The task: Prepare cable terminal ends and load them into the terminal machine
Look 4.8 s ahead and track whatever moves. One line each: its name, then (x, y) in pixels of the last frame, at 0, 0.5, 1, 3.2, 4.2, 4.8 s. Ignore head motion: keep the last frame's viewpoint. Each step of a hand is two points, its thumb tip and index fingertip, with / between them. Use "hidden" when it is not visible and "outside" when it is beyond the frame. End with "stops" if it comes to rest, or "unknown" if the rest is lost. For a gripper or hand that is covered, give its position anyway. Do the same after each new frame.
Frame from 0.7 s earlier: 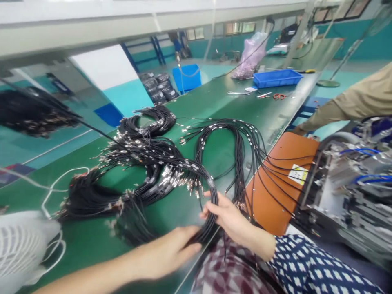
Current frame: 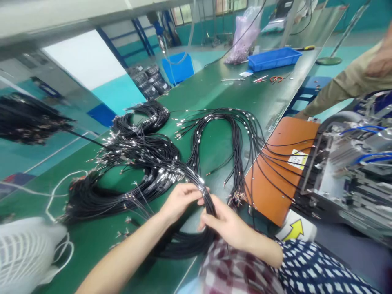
black cable bundle with metal terminals: (209, 219) (210, 217) (210, 218) (210, 206) (335, 136) (227, 109)
left hand: (204, 192)/(207, 190) (202, 191)/(202, 195) (210, 188)/(207, 191) (130, 137)/(105, 103) (148, 123)/(130, 126) (205, 136)/(204, 141)
right hand: (201, 214)/(199, 204) (203, 213)/(201, 205) (201, 216)/(199, 212) (199, 198)/(198, 194) (335, 216)/(338, 234) (236, 126)/(233, 134)

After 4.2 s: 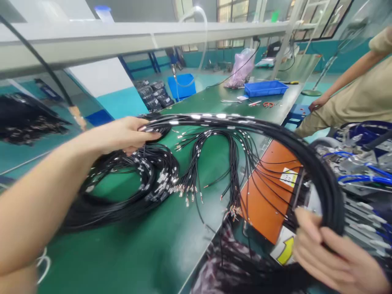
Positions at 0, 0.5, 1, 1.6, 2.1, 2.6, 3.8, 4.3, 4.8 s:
black cable bundle with metal terminals: (306, 159) (230, 127) (223, 131) (224, 124) (227, 123) (236, 130) (239, 133) (244, 139) (227, 111)
few loose black cables: hidden hidden hidden hidden hidden (244, 178) (230, 183) (228, 182) (229, 172)
left hand: (160, 136)/(144, 138) (205, 150)/(204, 154) (200, 164)/(195, 157) (199, 142)/(196, 137) (221, 155)/(217, 148) (243, 169)/(230, 159) (227, 158)/(225, 155) (228, 169)/(224, 165) (214, 132)/(212, 132)
right hand: (314, 224)/(317, 240) (233, 144)/(231, 150) (228, 161)/(232, 153) (233, 153)/(235, 145) (228, 149)/(234, 146) (247, 199)/(247, 194) (234, 217)/(232, 198) (235, 206)/(236, 191) (243, 190)/(243, 195)

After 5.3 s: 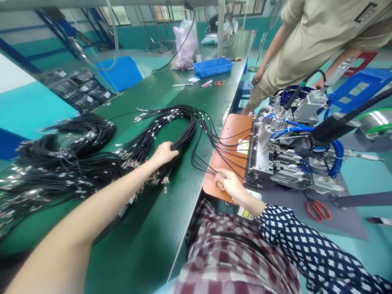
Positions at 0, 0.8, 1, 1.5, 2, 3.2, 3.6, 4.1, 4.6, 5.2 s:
black cable bundle with metal terminals: (187, 114) (177, 112) (177, 112) (177, 112) (182, 110) (188, 113) stops
black cable bundle with metal terminals: hidden hidden hidden hidden hidden (86, 202) (85, 196) (83, 204) outside (182, 208)
few loose black cables: (194, 157) (196, 168) stops
left hand: (177, 150)/(174, 151) (129, 197)/(100, 184) (125, 207)/(105, 195) (123, 195)/(104, 178) (142, 141)/(137, 133) (103, 208)/(101, 211) (96, 205)/(85, 213) (93, 207)/(83, 215) outside (180, 234)/(182, 219)
right hand: (213, 174)/(211, 171) (211, 184)/(208, 179) (202, 188)/(199, 182) (214, 186)/(213, 185) (213, 185)/(214, 184) (214, 188)/(213, 184) (215, 187)/(214, 186) (214, 188)/(213, 187) (215, 187)/(215, 188) (182, 193)/(180, 185)

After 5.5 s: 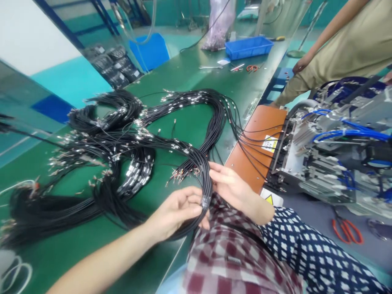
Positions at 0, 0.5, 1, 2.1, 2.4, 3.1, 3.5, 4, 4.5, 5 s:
black cable bundle with metal terminals: (206, 196) (213, 197) (209, 200) (209, 193) (209, 210) (218, 206) (204, 195) (210, 203) (214, 210) (209, 207)
left hand: (203, 209)/(204, 200) (208, 205)/(205, 214) (207, 206)/(199, 210) (212, 205)/(210, 209) (218, 220)/(217, 224) (217, 226)/(215, 208) (204, 201)/(212, 193) unknown
right hand: (207, 173)/(201, 165) (213, 178)/(212, 167) (209, 180)/(207, 168) (213, 209)/(207, 210) (213, 221)/(207, 214) (225, 204)/(222, 204) (206, 202)/(207, 196) unknown

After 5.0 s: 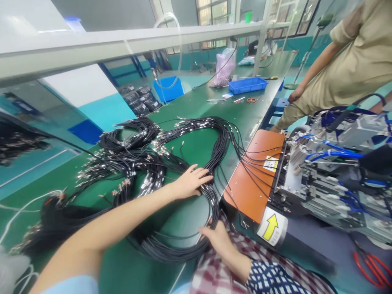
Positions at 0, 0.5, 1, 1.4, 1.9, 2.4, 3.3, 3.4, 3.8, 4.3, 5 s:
black cable bundle with metal terminals: (214, 219) (220, 217) (210, 156) (219, 145) (222, 131) (220, 133) (219, 127) stops
black cable bundle with metal terminals: hidden hidden hidden hidden hidden hidden (130, 187) (129, 186) (123, 176) (191, 202) (190, 204)
left hand: (200, 192)/(213, 178) (214, 190)/(216, 190) (177, 110)/(174, 110) (174, 91)/(171, 89) (210, 136)/(206, 139) (205, 164)/(202, 165) (134, 192)/(130, 194) unknown
right hand: (200, 227)/(201, 226) (210, 234)/(210, 235) (189, 192)/(191, 196) (213, 174)/(215, 190) (206, 152)/(206, 153) (204, 147)/(203, 154) (202, 175)/(204, 180) (201, 177)/(203, 182) (191, 187)/(191, 192) (197, 191)/(192, 190) (194, 202)/(192, 199)

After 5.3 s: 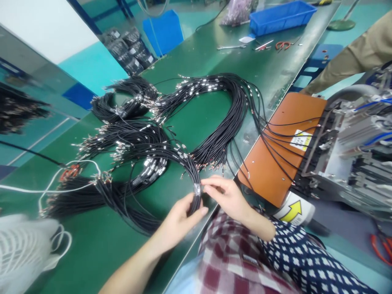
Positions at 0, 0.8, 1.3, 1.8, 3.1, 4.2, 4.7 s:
black cable bundle with metal terminals: (197, 191) (178, 196) (203, 190) (197, 188) (190, 198) (196, 200) (198, 198)
left hand: (204, 209)/(199, 209) (188, 217)/(184, 221) (209, 199)/(208, 195) (207, 199)/(204, 203) (187, 198)/(190, 200) (180, 198)/(183, 198) (207, 206)/(202, 212)
right hand: (204, 186)/(198, 185) (184, 189)/(182, 199) (203, 186)/(204, 179) (186, 156)/(187, 164) (190, 157)/(188, 161) (197, 157)/(192, 162) (201, 164)/(195, 168)

